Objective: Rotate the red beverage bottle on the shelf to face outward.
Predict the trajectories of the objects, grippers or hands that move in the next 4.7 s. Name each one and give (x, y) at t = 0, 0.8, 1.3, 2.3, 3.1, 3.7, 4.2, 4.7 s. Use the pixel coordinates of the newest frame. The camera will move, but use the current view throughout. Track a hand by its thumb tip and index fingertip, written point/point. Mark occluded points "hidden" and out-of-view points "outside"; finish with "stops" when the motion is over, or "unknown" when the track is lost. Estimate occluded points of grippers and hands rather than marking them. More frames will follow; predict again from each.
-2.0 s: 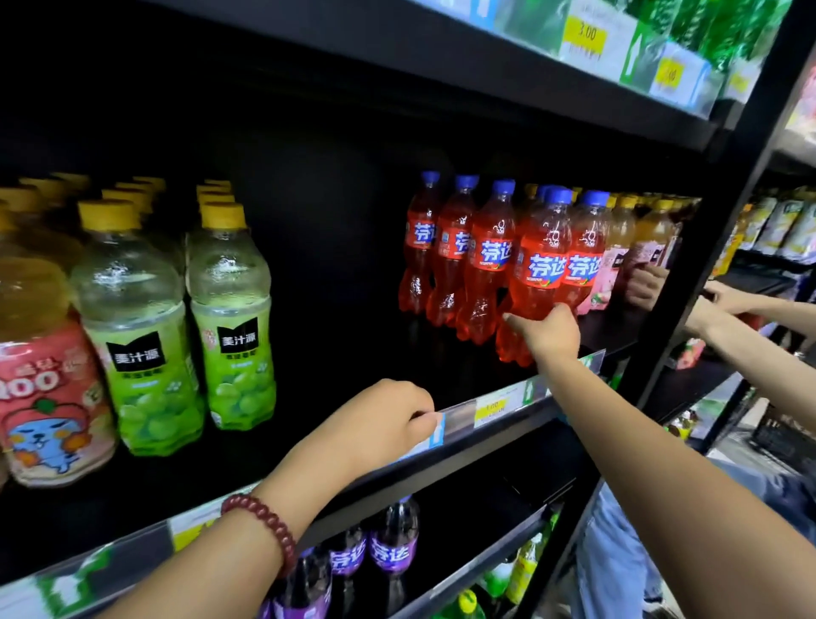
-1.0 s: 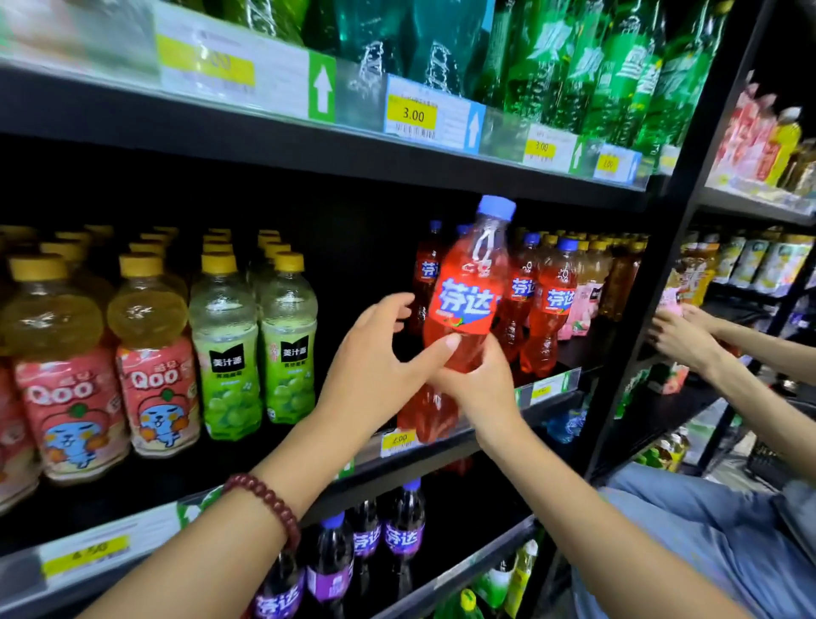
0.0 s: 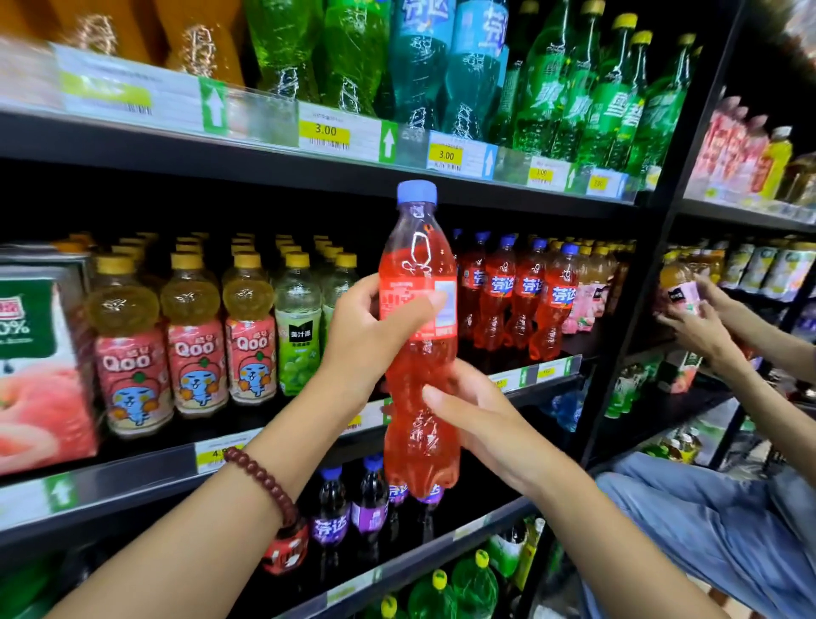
red Fanta bottle with blue cap: (420, 342) (406, 376) (438, 315) (397, 301) (372, 285) (378, 279) stops
left hand: (442, 303)/(438, 292) (434, 299)/(418, 282) (419, 308)/(417, 308) (403, 397)/(373, 398) (403, 395)/(371, 396) (403, 395)/(377, 412) (455, 384)/(427, 385) (457, 382)/(427, 384)
right hand: (413, 399)/(403, 365) (404, 441)/(407, 395) (420, 383)/(443, 363) (382, 350)/(405, 328) (357, 337)/(368, 322) (391, 331)/(403, 317) (487, 314)/(509, 307) (474, 325)/(490, 314)

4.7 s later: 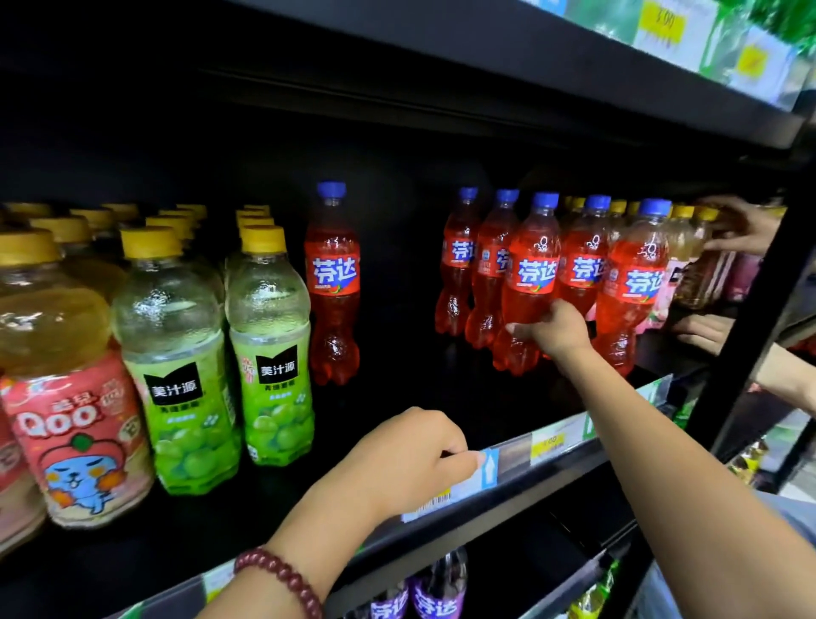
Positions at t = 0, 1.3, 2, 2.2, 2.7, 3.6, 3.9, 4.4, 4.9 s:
red Fanta bottle with blue cap: (528, 285) hidden hidden hidden hidden (417, 330) (347, 366) (308, 318) (290, 289)

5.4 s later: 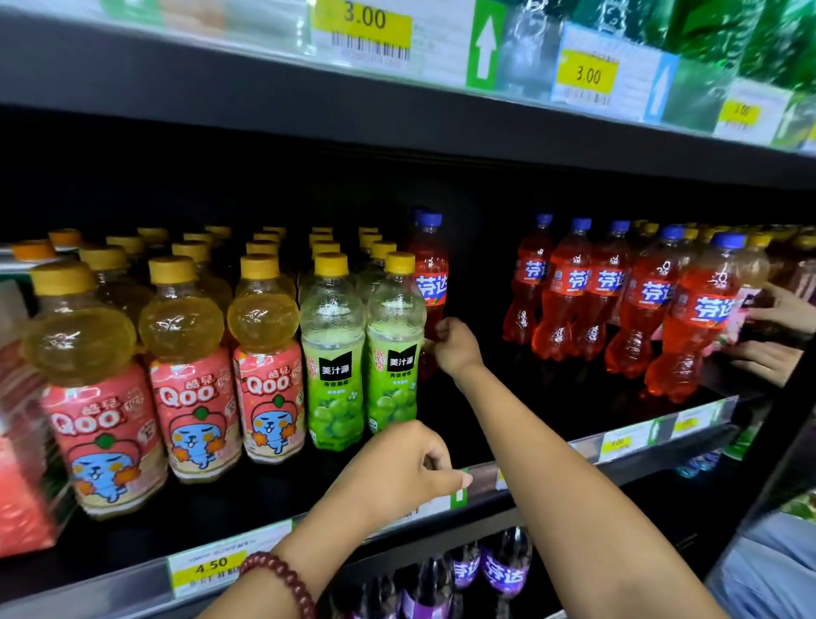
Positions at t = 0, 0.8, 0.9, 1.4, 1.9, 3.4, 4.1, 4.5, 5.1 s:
red Fanta bottle with blue cap: (428, 294) (441, 282) stops
red Fanta bottle with blue cap: (565, 290) (569, 288) (570, 288) (547, 299) (540, 334) outside outside (505, 542) (556, 320)
left hand: (474, 477)/(440, 493) (559, 446)/(528, 446) (567, 445)/(531, 442) (565, 444)/(539, 457) (545, 446)/(527, 441) (489, 360)/(397, 306) (502, 429)/(443, 401) (588, 376)/(510, 335) (450, 495)/(419, 503)
right hand: (418, 343)/(427, 337) (557, 313)/(584, 300) (551, 313)/(579, 303) (530, 345)/(539, 327) (520, 399)/(518, 352) outside/(466, 605) outside/(475, 538) outside/(512, 481) (491, 381)/(558, 327)

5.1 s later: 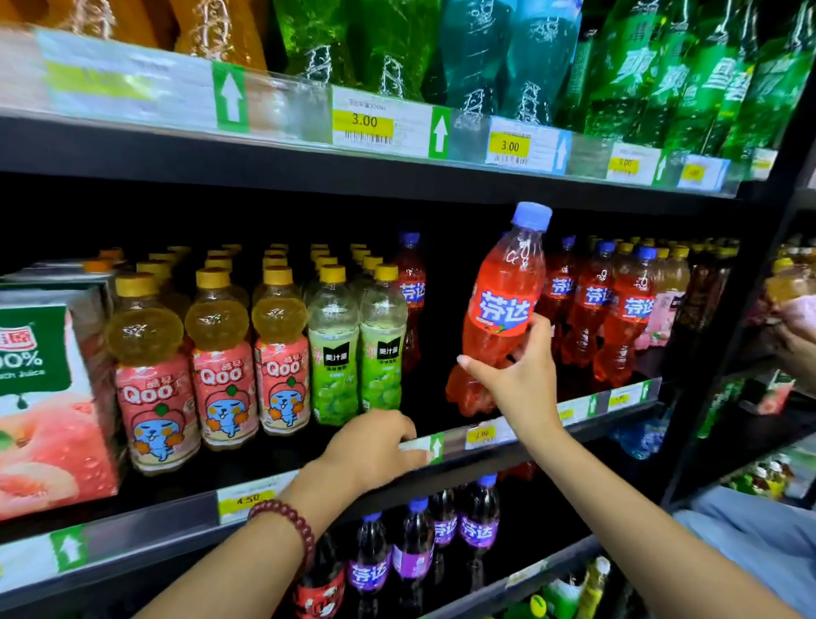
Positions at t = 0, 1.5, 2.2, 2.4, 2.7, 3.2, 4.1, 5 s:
red Fanta bottle with blue cap: (500, 311) (424, 318) (415, 306) stops
red Fanta bottle with blue cap: (496, 287) (496, 287) (496, 287) (496, 287) (496, 287) (496, 287) (496, 284) (520, 321)
left hand: (427, 448)/(405, 455) (430, 443)/(393, 442) (431, 443)/(392, 443) (433, 442)/(392, 443) (430, 443)/(394, 445) (502, 424)/(485, 429) (519, 415)/(503, 422) (547, 345)/(490, 302)
right hand: (456, 359)/(504, 318) (409, 363)/(431, 333) (404, 370)/(419, 356) (403, 366)/(416, 351) (400, 364)/(410, 356) (495, 354)/(508, 340) (478, 321)/(491, 313) (481, 364)/(484, 349)

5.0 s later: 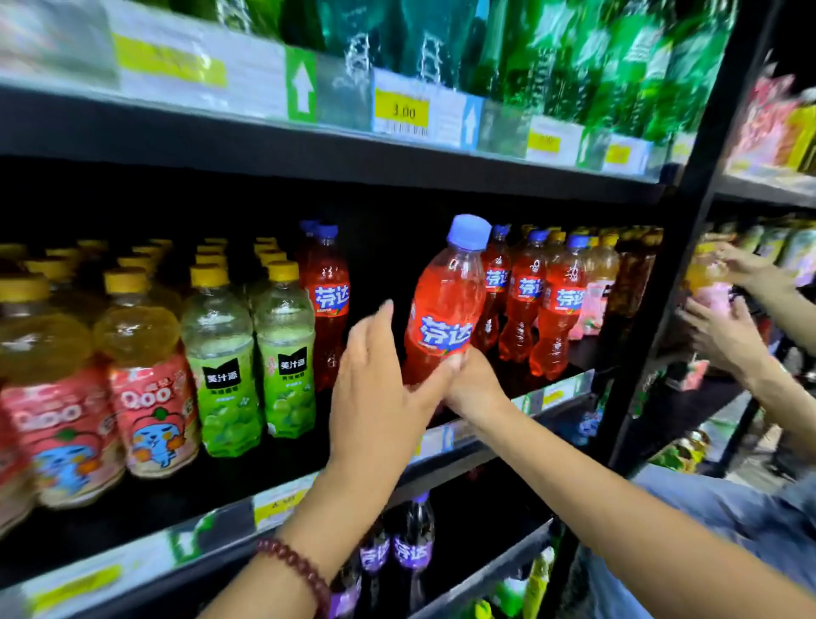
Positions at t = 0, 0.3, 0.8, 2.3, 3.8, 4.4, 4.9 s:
red Fanta bottle with blue cap: (444, 322) (388, 373) (322, 534) (338, 618) (335, 333) (333, 329) (338, 318)
left hand: (464, 356)/(403, 304) (457, 348)/(384, 325) (403, 387)/(339, 350) (386, 411)/(362, 366) (356, 467)/(334, 474) (355, 466)/(330, 477) (432, 445)/(409, 444)
right hand: (401, 375)/(406, 356) (362, 465)/(383, 397) (287, 600)/(356, 475) outside/(367, 515) (332, 401)/(348, 363) (330, 397)/(343, 377) (442, 379)/(455, 360)

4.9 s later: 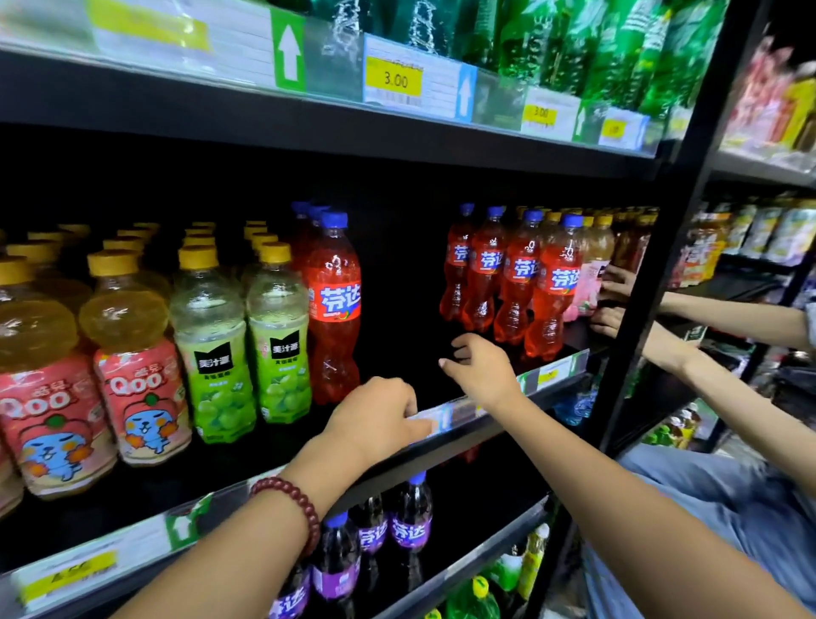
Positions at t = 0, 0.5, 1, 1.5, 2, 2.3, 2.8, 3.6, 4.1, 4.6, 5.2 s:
red Fanta bottle with blue cap: (556, 287) (558, 285) (541, 291) (524, 286) (458, 345) (438, 375) (404, 418) (441, 425) (504, 358) (441, 294) (408, 311)
left hand: (433, 422)/(409, 421) (480, 395)/(468, 405) (487, 394)/(472, 404) (505, 335)/(459, 293) (492, 330)/(463, 315) (510, 322)/(434, 293) (457, 303)/(412, 272) (517, 333)/(457, 303) (486, 391)/(449, 322) (401, 436)/(378, 435) (407, 440)/(390, 436)
right hand: (441, 359)/(454, 341) (531, 322)/(554, 315) (510, 326)/(535, 312) (462, 336)/(502, 301) (445, 438)/(425, 374) (391, 480)/(429, 381) (378, 534)/(407, 387) (390, 509)/(454, 395) (452, 419)/(495, 350) (408, 342)/(443, 303) (392, 380)/(416, 349)

